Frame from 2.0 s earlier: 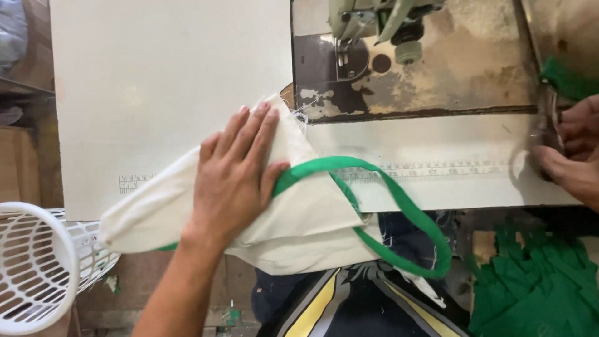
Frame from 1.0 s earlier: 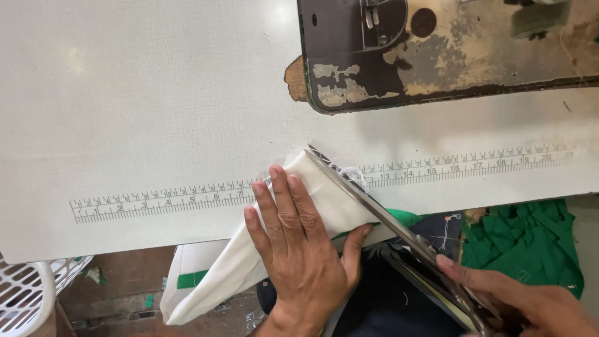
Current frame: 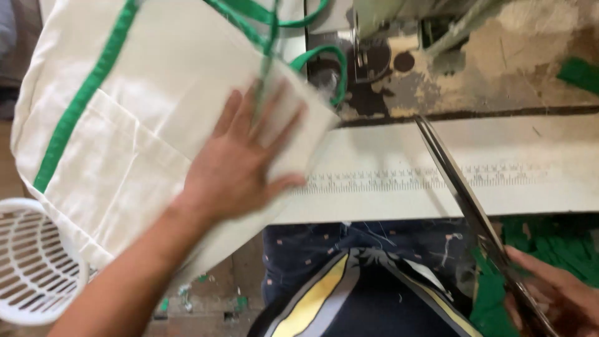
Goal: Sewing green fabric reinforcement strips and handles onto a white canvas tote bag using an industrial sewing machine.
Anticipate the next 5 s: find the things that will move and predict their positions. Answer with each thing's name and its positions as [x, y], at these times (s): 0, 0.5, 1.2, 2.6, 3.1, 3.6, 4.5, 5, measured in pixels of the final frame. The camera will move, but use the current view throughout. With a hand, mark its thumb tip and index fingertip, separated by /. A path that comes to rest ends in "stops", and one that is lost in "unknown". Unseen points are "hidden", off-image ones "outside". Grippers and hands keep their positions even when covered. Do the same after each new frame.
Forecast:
white canvas tote bag with green handles: [159, 112] [190, 144] [194, 131] [168, 140] [272, 151] [267, 138] [277, 137] [279, 166]
large metal scissors: [482, 234] [470, 241] [406, 253] [563, 106] stops
left hand: [287, 158]/[288, 98] [332, 222]/[325, 195] [324, 197]/[275, 127] [225, 129]/[236, 85] [208, 122]/[215, 63] [177, 94]/[169, 114] [292, 19]/outside [318, 84]/[318, 48]
right hand: [540, 320]/[508, 248] [508, 309]/[479, 243] [440, 306]/[419, 252] [373, 127]/[340, 113] [511, 122]/[481, 65] [351, 179]/[343, 121] [394, 152]/[424, 77] [412, 129]/[431, 72]

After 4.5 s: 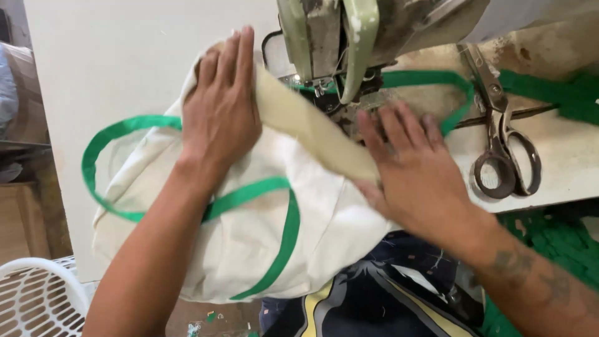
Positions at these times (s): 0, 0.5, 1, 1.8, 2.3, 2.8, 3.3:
white canvas tote bag with green handles: [248, 183] [255, 207] [223, 151] [191, 137] [191, 153] [184, 141] [189, 146]
left hand: [248, 82]/[248, 32] [279, 130]/[274, 102] [301, 86]/[305, 40] [308, 102]/[304, 61] [263, 121]/[267, 68] [299, 139]/[282, 136] [331, 128]/[300, 63]
right hand: [355, 181]/[367, 114] [366, 159]/[373, 109] [341, 213]/[309, 160] [342, 191]/[313, 137] [336, 245]/[359, 237] [325, 248]/[353, 250] [326, 249]/[349, 249]

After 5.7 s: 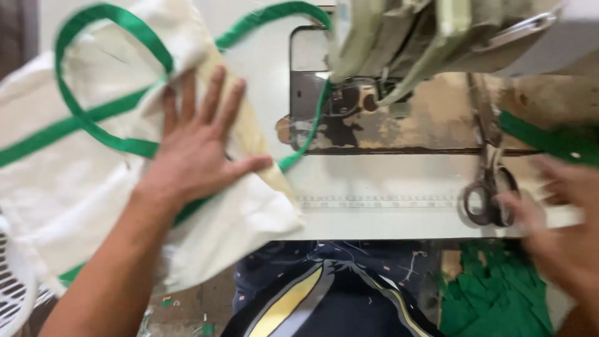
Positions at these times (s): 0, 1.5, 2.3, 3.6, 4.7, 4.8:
white canvas tote bag with green handles: [126, 154] [147, 151] [157, 141] [228, 141] [221, 164] [222, 160]
large metal scissors: [487, 150] [289, 181] [400, 237] [496, 124] stops
left hand: [268, 151]/[237, 68] [235, 148]/[183, 16] [242, 147]/[225, 58] [332, 45]/[342, 44] [216, 39]/[254, 17] [229, 38]/[298, 12]

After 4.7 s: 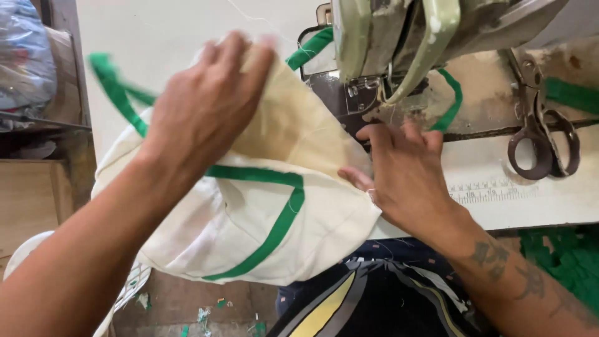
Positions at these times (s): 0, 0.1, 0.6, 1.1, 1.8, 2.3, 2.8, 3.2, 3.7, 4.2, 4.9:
white canvas tote bag with green handles: [239, 183] [241, 179] [204, 186] [242, 186] [253, 185] [245, 187] [249, 181] [259, 178] [256, 173] [250, 171] [248, 171]
left hand: [221, 69]/[252, 43] [234, 65]/[294, 29] [212, 91]/[230, 92] [303, 116]/[303, 97] [304, 119]/[318, 93] [300, 157]/[328, 102] [235, 137]/[247, 114] [313, 107]/[339, 86] [330, 69]/[334, 78] [328, 105]/[313, 98] [317, 96]/[327, 92]
right hand: [342, 173]/[370, 141] [344, 177]/[366, 158] [301, 246]/[303, 225] [341, 265]/[344, 238] [321, 214]/[304, 154] [324, 239]/[315, 192] [342, 247]/[345, 203] [357, 238]/[379, 207] [362, 241]/[353, 209] [353, 210]/[366, 213] [342, 191]/[360, 188]

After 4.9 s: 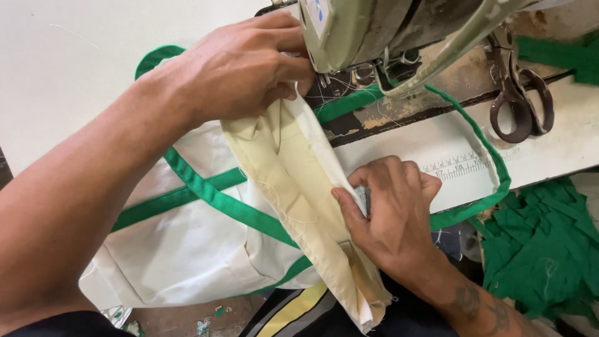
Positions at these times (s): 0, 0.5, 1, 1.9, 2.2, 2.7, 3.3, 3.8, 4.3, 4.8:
white canvas tote bag with green handles: [229, 192] [226, 194] [225, 203] [208, 202] [240, 203] [207, 222] [205, 234] [206, 227] [216, 211] [210, 205]
large metal scissors: [510, 80] [510, 80] [510, 80] [510, 80] [510, 80] [463, 29] [428, 181] [526, 61] [587, 81] [587, 81]
left hand: [292, 93]/[302, 87] [268, 108]/[281, 105] [314, 177]/[275, 92] [316, 193]/[282, 122] [308, 194]/[286, 136] [282, 182]/[273, 163] [275, 197]/[268, 199] [293, 185]/[278, 163] [309, 176]/[283, 129] [297, 178]/[278, 116]
right hand: [338, 192]/[354, 185] [332, 219]/[320, 199] [322, 181]/[314, 163] outside [565, 92]/[578, 78] [469, 52]/[482, 45] [345, 195]/[378, 193] [518, 73]/[513, 46] [383, 142]/[382, 107] [394, 108]/[413, 110]

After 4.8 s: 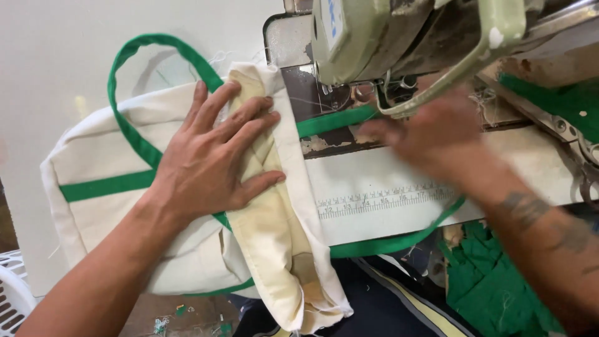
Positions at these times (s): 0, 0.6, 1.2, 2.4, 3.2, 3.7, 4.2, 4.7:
white canvas tote bag with green handles: [197, 192] [231, 183] [229, 178] [218, 180] [307, 193] [281, 191] [229, 190] [219, 203]
green fabric zipper strip: [557, 101] [557, 101] [557, 101] [557, 101] [557, 101] [519, 91] outside [316, 168]
left hand: [287, 177]/[277, 115] [196, 115]/[229, 68] [306, 114]/[317, 90] [314, 159]/[287, 62] [307, 169]/[322, 93] [352, 264]/[397, 200] [288, 163]/[320, 140] [313, 131]/[299, 126]
right hand: [387, 124]/[404, 128] [308, 181]/[306, 137] [320, 181]/[308, 141] [358, 185]/[366, 151] [377, 185]/[406, 129] [562, 117]/[580, 101] [593, 265]/[589, 238] [313, 187]/[324, 152]

